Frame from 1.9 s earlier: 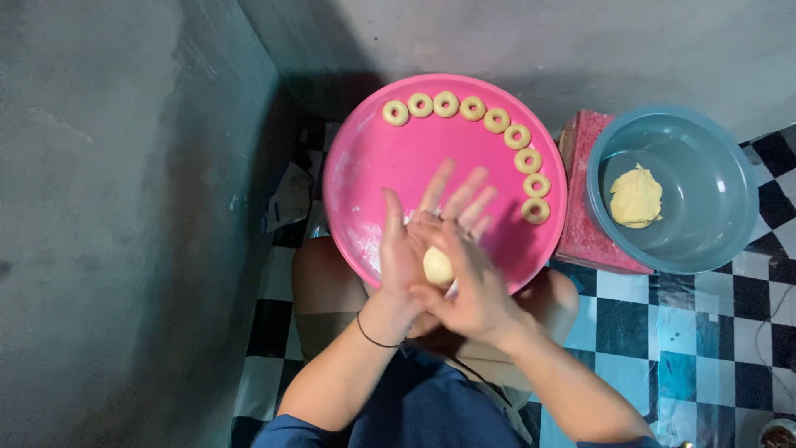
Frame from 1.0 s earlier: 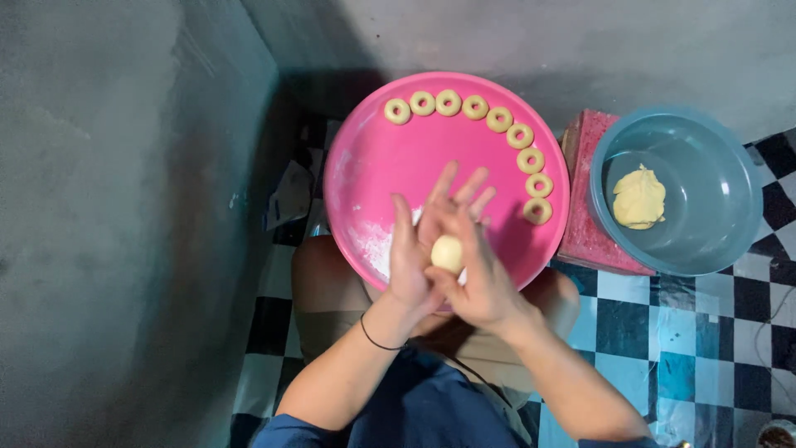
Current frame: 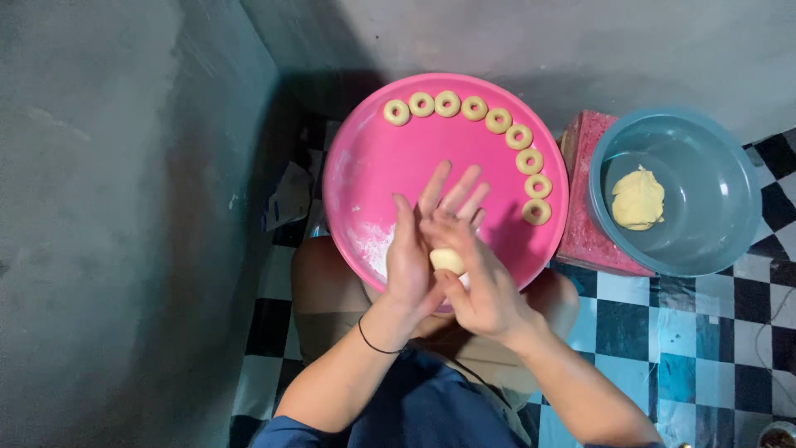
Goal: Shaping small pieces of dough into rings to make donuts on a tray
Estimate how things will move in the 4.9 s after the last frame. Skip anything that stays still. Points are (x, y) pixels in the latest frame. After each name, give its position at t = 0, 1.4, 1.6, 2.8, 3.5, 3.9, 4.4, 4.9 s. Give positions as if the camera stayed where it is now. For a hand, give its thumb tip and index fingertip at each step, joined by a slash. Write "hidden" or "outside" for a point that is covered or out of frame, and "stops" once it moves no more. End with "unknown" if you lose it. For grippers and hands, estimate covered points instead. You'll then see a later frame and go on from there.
small pale yellow dough piece: (448, 260) (455, 265) (444, 274) (453, 261) (439, 281) (450, 256) (437, 249) (443, 265)
left hand: (398, 196)/(453, 165) (398, 198)/(464, 169) (405, 189)/(470, 164) (395, 200)/(465, 175) (403, 197)/(470, 173) (410, 203)/(470, 182) (412, 193)/(461, 171) (410, 200)/(477, 182)
right hand: (431, 270)/(452, 214) (425, 277)/(442, 220) (413, 296)/(426, 229) (421, 274)/(443, 215) (408, 296)/(428, 236) (423, 270)/(446, 210) (438, 273)/(449, 217) (417, 263)/(434, 193)

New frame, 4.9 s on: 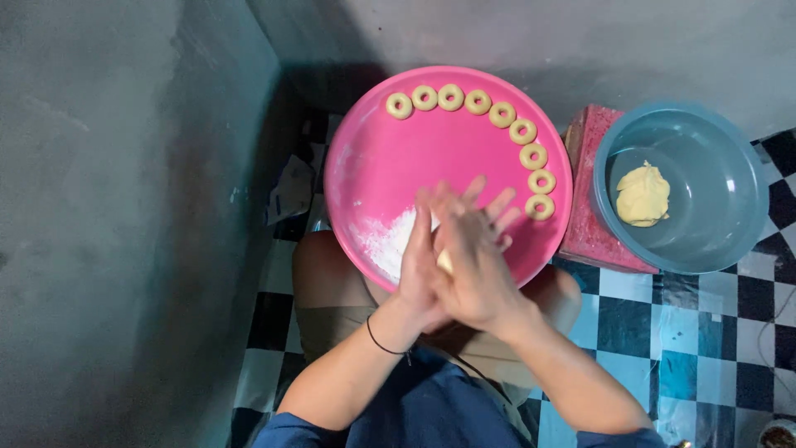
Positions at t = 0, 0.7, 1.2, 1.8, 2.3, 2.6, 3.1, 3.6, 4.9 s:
left hand: (413, 196)/(480, 178) (409, 201)/(465, 174) (428, 203)/(486, 184) (404, 196)/(476, 176) (406, 200)/(470, 183) (390, 189)/(462, 172) (414, 209)/(462, 181) (410, 200)/(483, 187) (391, 201)/(459, 176)
right hand: (419, 260)/(437, 189) (426, 259)/(429, 208) (433, 253)/(425, 215) (403, 277)/(403, 237) (424, 249)/(420, 207) (445, 236)/(467, 207) (401, 268)/(410, 204) (408, 269)/(421, 200) (468, 253)/(455, 234)

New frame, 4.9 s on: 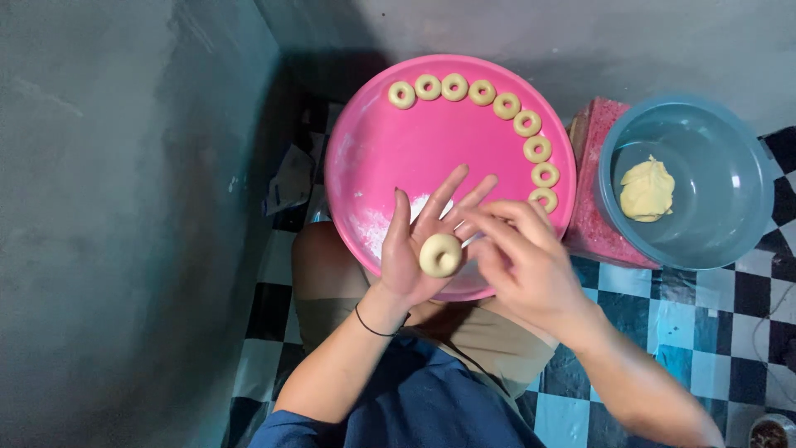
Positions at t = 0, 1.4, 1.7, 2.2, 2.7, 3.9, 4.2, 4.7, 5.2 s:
small pale yellow dough piece: (440, 255) (444, 239) (456, 238) (455, 233) (454, 234) (449, 235) stops
left hand: (395, 193)/(466, 168) (414, 198)/(464, 174) (426, 217)/(457, 205) (454, 244)/(454, 225) (454, 248)/(452, 230) (438, 232)/(450, 241) (442, 242)/(446, 243) (436, 235)/(448, 245) (439, 233)/(442, 247)
right hand: (473, 246)/(461, 226) (464, 240)/(462, 205) (456, 243)/(454, 217) (458, 240)/(452, 211) (456, 241)/(454, 210) (450, 251)/(450, 216) (458, 243)/(451, 215) (455, 246)/(456, 217) (456, 247)/(450, 223)

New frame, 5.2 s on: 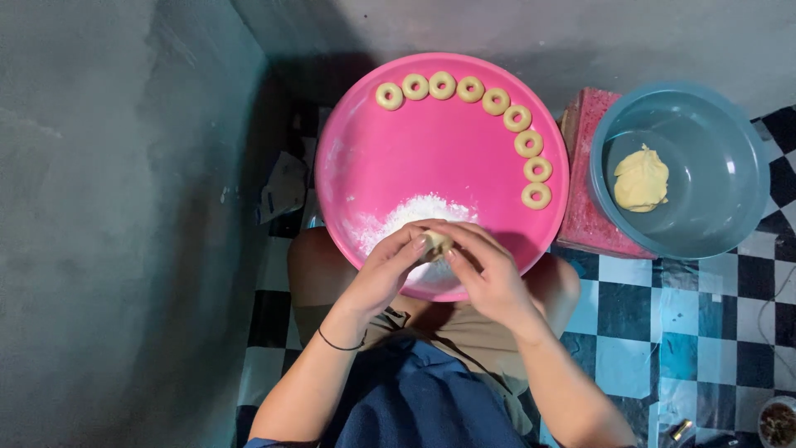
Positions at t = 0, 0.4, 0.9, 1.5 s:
left hand: (425, 238)/(430, 251) (422, 234)/(441, 240) (421, 238)/(444, 243) (423, 238)/(451, 240)

